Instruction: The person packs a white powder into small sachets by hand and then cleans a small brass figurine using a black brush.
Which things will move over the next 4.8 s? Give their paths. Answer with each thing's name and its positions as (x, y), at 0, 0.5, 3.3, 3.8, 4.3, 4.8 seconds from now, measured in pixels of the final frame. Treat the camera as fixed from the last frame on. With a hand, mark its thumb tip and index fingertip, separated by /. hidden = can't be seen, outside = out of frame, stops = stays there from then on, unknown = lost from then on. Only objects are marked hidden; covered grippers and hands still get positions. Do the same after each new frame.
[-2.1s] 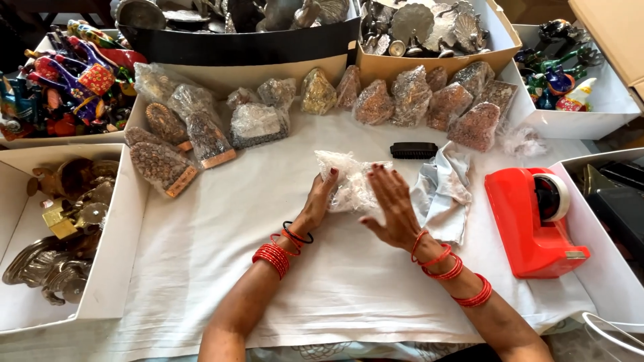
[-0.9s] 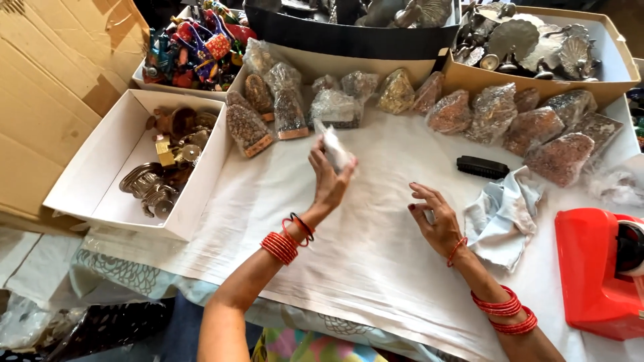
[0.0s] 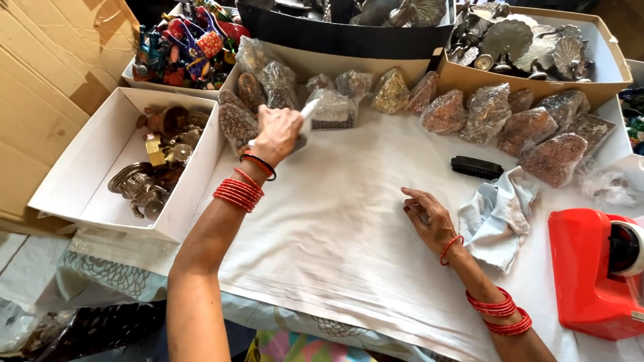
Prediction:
white bubble-wrapped figurine packet: (303, 123) (284, 140) hidden (265, 146) stops
left hand: (298, 130)/(291, 128) (265, 142)/(269, 112) unknown

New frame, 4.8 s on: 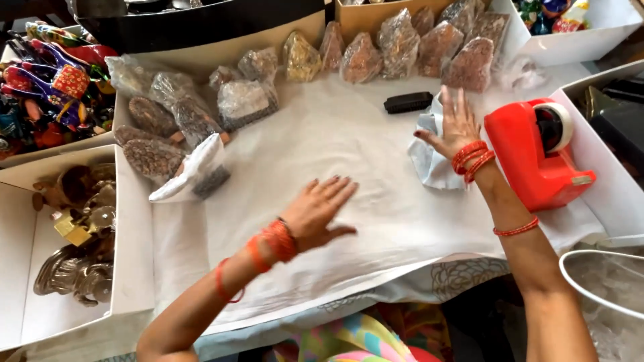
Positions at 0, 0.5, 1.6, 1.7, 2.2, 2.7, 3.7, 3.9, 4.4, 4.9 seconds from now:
pale blue cloth: (439, 153) (363, 179) outside (195, 254) (242, 225) (283, 199) (425, 225) (398, 130) (423, 121) (449, 112)
left hand: (355, 231)/(353, 183) (372, 324)/(399, 305) (368, 318)/(367, 315) (363, 323)/(362, 320) (282, 244)/(266, 253) (262, 133)/(253, 137) (333, 220)/(330, 207) (317, 238)/(314, 221) (345, 315)/(372, 294) (293, 266)/(305, 251)
right hand: (413, 140)/(440, 90) (376, 195)/(358, 186) outside (249, 247)/(208, 254) (320, 213)/(279, 195) (274, 194)/(257, 188) (471, 245)/(442, 243) (425, 135)/(403, 134) (545, 346)/(532, 350) (464, 138)/(450, 115)

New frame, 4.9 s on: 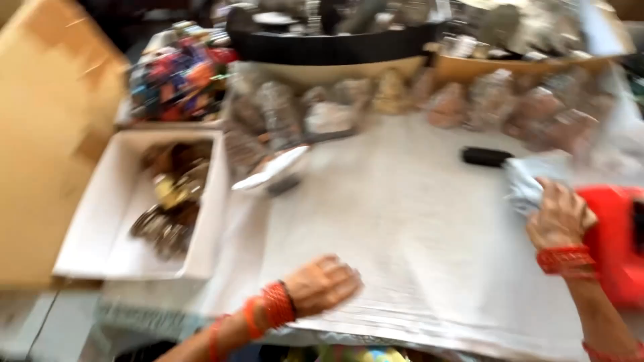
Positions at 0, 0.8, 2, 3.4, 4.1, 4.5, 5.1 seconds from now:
pale blue cloth: (533, 183) (520, 204) stops
small brass figurine: (161, 230) (136, 248) (382, 222) (387, 178) stops
black brush: (486, 157) (486, 157) (472, 162) (413, 160) (390, 178) stops
left hand: (341, 292)/(356, 281) (135, 228)/(112, 201) (379, 196)/(367, 200) (382, 208)/(370, 155) stops
right hand: (542, 213)/(532, 186) (358, 209)/(343, 203) (457, 166)/(459, 145) (417, 175)/(427, 150) (400, 203)/(402, 172) stops

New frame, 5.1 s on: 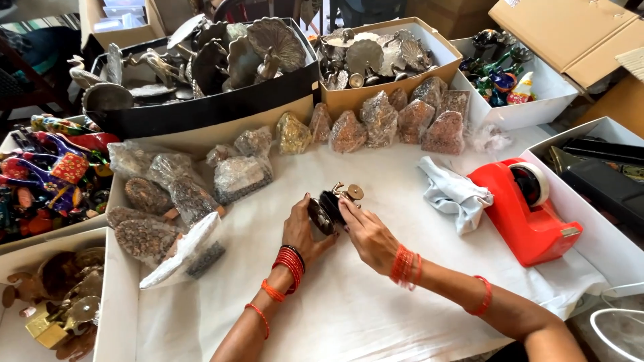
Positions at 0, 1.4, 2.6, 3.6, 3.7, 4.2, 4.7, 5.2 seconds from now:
black brush: (333, 208) (333, 208) (340, 209) (339, 193) (348, 208) (329, 189) (327, 182) (338, 192)
right hand: (352, 229)/(345, 200) (355, 227)/(345, 200) (359, 227)/(351, 202) (361, 213)/(349, 187) (369, 229)/(360, 203) (351, 206)/(338, 182) (340, 197)/(336, 173) (353, 208)/(349, 183)

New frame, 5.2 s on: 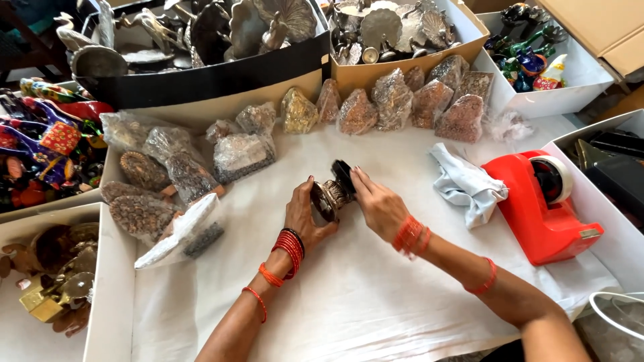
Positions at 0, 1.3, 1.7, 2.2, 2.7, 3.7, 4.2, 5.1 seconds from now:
black brush: (344, 177) (340, 169) (364, 199) (352, 185) (344, 165) (357, 193) (362, 198) (351, 174)
right hand: (359, 194)/(356, 168) (357, 187)/(351, 160) (376, 220)/(373, 193) (372, 207)/(364, 180) (360, 180)/(352, 157) (373, 215)/(368, 190) (377, 214)/(371, 189) (374, 191)/(362, 165)

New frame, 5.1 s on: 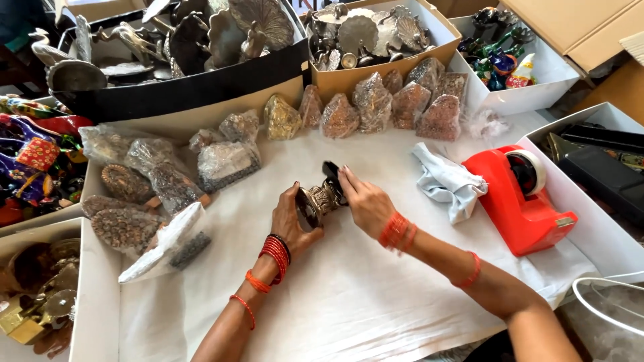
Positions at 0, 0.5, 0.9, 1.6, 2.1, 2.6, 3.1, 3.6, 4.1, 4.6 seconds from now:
black brush: (334, 178) (348, 204) (329, 173) (335, 187) (342, 169) (329, 166) (337, 186) (345, 201) (340, 201) (319, 181)
right hand: (357, 194)/(344, 169) (362, 221)/(356, 194) (352, 191)/(340, 165) (352, 204)/(346, 180) (354, 180)/(351, 157) (342, 178)/(337, 157) (352, 203)/(348, 177) (360, 221)/(355, 194) (354, 223)/(349, 197) (336, 202)/(330, 175)

